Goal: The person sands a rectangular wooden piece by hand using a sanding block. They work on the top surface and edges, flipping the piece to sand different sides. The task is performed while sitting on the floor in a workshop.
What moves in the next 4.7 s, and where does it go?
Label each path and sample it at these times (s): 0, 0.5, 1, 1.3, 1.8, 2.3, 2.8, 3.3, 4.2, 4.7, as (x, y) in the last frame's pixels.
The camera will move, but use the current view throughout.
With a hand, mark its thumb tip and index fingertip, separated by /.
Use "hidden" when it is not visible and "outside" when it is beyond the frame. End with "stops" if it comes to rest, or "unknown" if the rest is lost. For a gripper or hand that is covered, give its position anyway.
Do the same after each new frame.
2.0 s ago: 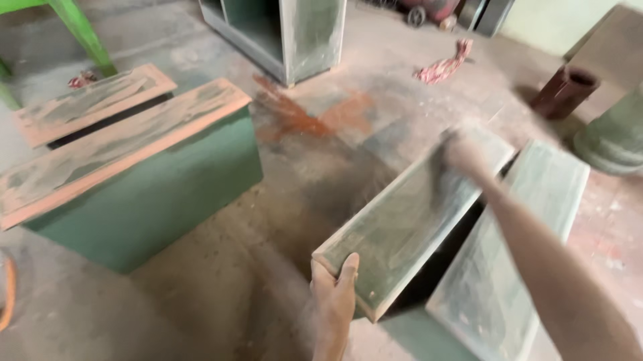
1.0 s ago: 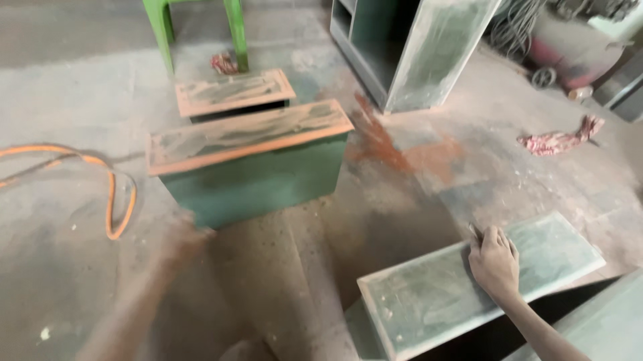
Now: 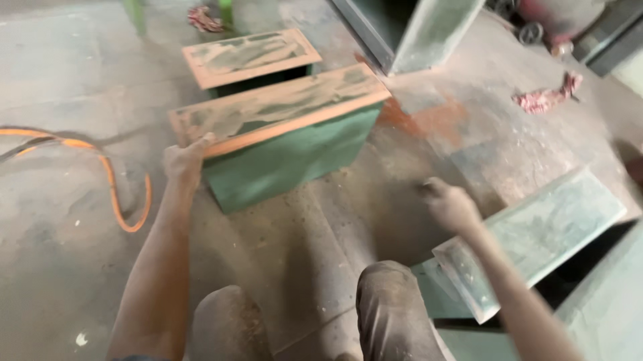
long green drawer with orange-patched front: (284, 125) (226, 210) (158, 232) (154, 212) (116, 200) (109, 200) (118, 194) (125, 197) (209, 232) (222, 242)
small gray sandpaper pad: (426, 188) (326, 182) (225, 185) (244, 153) (233, 154) hidden hidden hidden (288, 159) (294, 172)
left hand: (209, 137)/(200, 146) (189, 239)/(183, 246) (133, 252)/(96, 235) (147, 218)/(110, 205) (130, 218)/(100, 205) (126, 215)/(96, 205) (128, 211)/(99, 200) (123, 212)/(97, 204) (232, 212)/(208, 192) (247, 231)/(226, 209)
right hand: (427, 195)/(422, 186) (332, 185)/(330, 179) (231, 195)/(229, 175) (235, 159)/(235, 150) (227, 161)/(233, 149) (233, 167)/(230, 158) (236, 160)/(240, 152) (228, 178)/(218, 159) (282, 165)/(282, 152) (285, 183)/(291, 162)

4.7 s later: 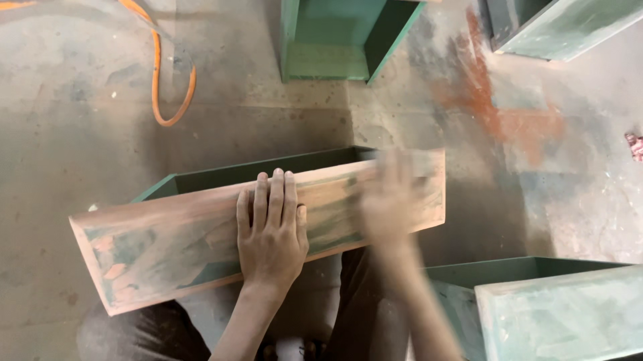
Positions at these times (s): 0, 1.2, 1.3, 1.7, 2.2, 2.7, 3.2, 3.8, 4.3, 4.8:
long green drawer with orange-patched front: (276, 226) (271, 226) (284, 228) (272, 222) (270, 226) (287, 230) (275, 217) (283, 231) (288, 223) (292, 205)
small gray sandpaper pad: (380, 158) (414, 166) (337, 172) (361, 160) (375, 167) (369, 170) (413, 147) (466, 154) (454, 149) (429, 135)
left hand: (302, 208)/(289, 175) (285, 214)/(265, 186) (290, 214)/(265, 187) (294, 208)/(279, 176) (298, 208)/(287, 176) (332, 183)/(339, 154) (414, 182)/(413, 156) (474, 158)/(471, 134) (447, 160)/(452, 144) (416, 157)/(435, 143)
right hand: (364, 167)/(381, 143) (402, 172)/(412, 155) (308, 209)/(316, 181) (345, 182)/(355, 163) (355, 184)/(363, 165) (332, 194)/(336, 168) (457, 170)/(447, 172) (474, 180)/(448, 178) (475, 168)/(452, 172) (469, 164)/(455, 172)

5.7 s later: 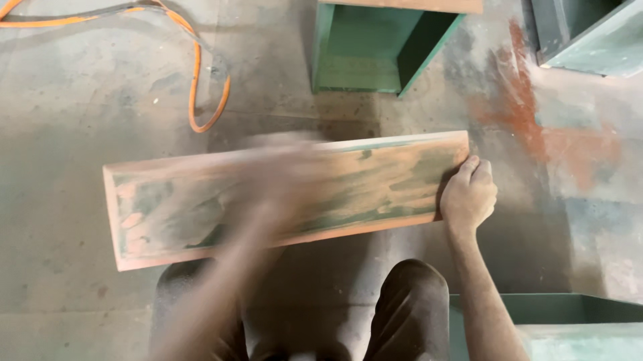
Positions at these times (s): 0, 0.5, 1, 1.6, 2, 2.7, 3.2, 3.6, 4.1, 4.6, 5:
long green drawer with orange-patched front: (296, 197) (308, 187) (316, 178) (292, 196) (289, 206) (269, 200) (269, 200) (286, 210) (289, 210) (303, 212) (301, 212)
small gray sandpaper pad: hidden hidden (180, 152) (205, 149) hidden hidden hidden (87, 181) (127, 169) (122, 189) (177, 185)
left hand: (322, 166)/(322, 154) (274, 170)/(274, 163) (207, 179)/(196, 164) (231, 169)/(232, 157) (115, 195)/(127, 196) (110, 188)/(137, 199) (110, 197)/(137, 206) (118, 205)/(138, 209) (96, 205)/(147, 211) (98, 212)/(143, 217) (105, 213)/(145, 226)
right hand: (475, 158)/(466, 172) (483, 156)/(478, 167) (470, 146)/(470, 157) (242, 167)/(232, 145) (148, 181)/(165, 171) (193, 184)/(155, 164) (154, 185)/(133, 184) (116, 180)/(122, 167) (145, 178)/(159, 169) (140, 203)/(136, 180) (151, 197)/(151, 166)

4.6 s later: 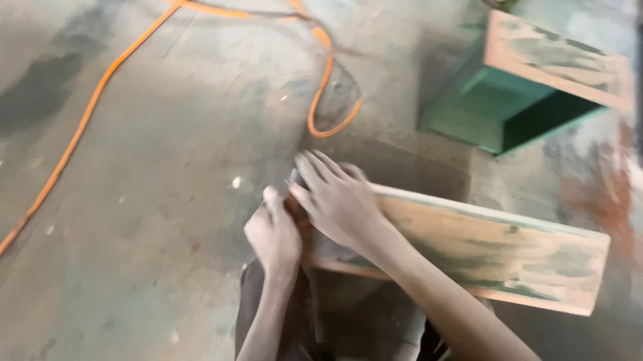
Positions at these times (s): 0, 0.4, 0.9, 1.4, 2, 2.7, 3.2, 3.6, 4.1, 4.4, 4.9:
long green drawer with orange-patched front: (442, 246) (435, 245) (431, 242) (442, 246) (444, 244) (448, 249) (440, 221) (436, 233) (445, 253) (439, 277) (431, 271)
small gray sandpaper pad: (299, 176) (333, 186) (331, 185) (328, 181) (272, 180) (272, 180) (265, 190) (183, 103) (348, 239) (436, 221) (376, 240)
left hand: (264, 190)/(284, 205) (264, 192)/(281, 212) (263, 194)/(279, 215) (264, 191)/(281, 214) (260, 192)/(286, 209) (265, 200)/(241, 192) (258, 207)/(252, 203) (235, 168)/(241, 169) (310, 193)/(300, 169) (294, 233)/(302, 228) (272, 248)/(301, 250)
right hand: (299, 193)/(300, 172) (302, 189)/(307, 163) (290, 203)/(293, 181) (284, 197)/(292, 171) (328, 199)/(331, 171) (336, 202)/(345, 178) (339, 190)/(347, 169) (339, 192)/(360, 151) (348, 203)/(355, 199) (418, 220)/(421, 225) (385, 296)/(381, 241)

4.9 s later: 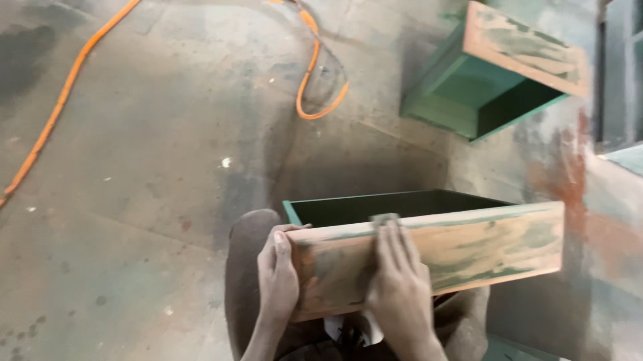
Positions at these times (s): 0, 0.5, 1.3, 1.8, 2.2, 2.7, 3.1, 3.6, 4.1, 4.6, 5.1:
long green drawer with orange-patched front: (427, 251) (431, 242) (427, 239) (424, 237) (426, 239) (428, 244) (428, 238) (410, 234) (403, 224) (399, 220) (422, 209)
small gray sandpaper pad: (386, 222) (312, 210) (287, 207) (285, 209) (282, 211) (297, 226) (299, 218) (316, 216) (292, 214) (266, 211) (328, 202)
left hand: (278, 228)/(305, 230) (295, 206)/(306, 223) (288, 208)/(305, 226) (290, 202)/(304, 226) (285, 201)/(303, 210) (263, 231)/(282, 204) (255, 245)/(242, 205) (258, 245)/(227, 215) (258, 239)/(219, 209) (271, 249)/(224, 207) (291, 240)/(257, 194)
right hand: (383, 273)/(382, 223) (312, 264)/(319, 219) (289, 254)/(295, 211) (314, 241)/(298, 210) (309, 243)/(287, 219) (330, 268)/(309, 233) (329, 250)/(304, 217) (345, 239)/(320, 211) (328, 240)/(302, 205) (294, 249)/(275, 214) (307, 240)/(307, 207)

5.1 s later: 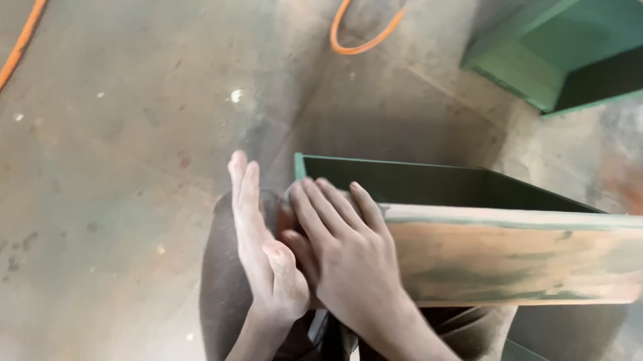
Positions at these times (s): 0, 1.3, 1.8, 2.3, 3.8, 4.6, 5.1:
long green drawer with orange-patched front: (472, 246) (455, 234) (470, 241) (461, 247) (478, 262) (473, 254) (481, 247)
small gray sandpaper pad: (337, 204) (469, 198) (461, 199) (597, 220) (513, 210) outside (583, 216)
left hand: (273, 250)/(244, 168) (390, 261)/(369, 206) (390, 265)/(378, 206) (398, 269)/(379, 209) (502, 257)/(489, 201) (587, 270)/(573, 208) (585, 266)/(579, 204)
right hand: (302, 234)/(310, 192) (446, 257)/(455, 205) (452, 231)/(448, 203) (570, 239)/(582, 201) (488, 259)/(502, 211) (622, 279)/outside (562, 264)/(588, 213)

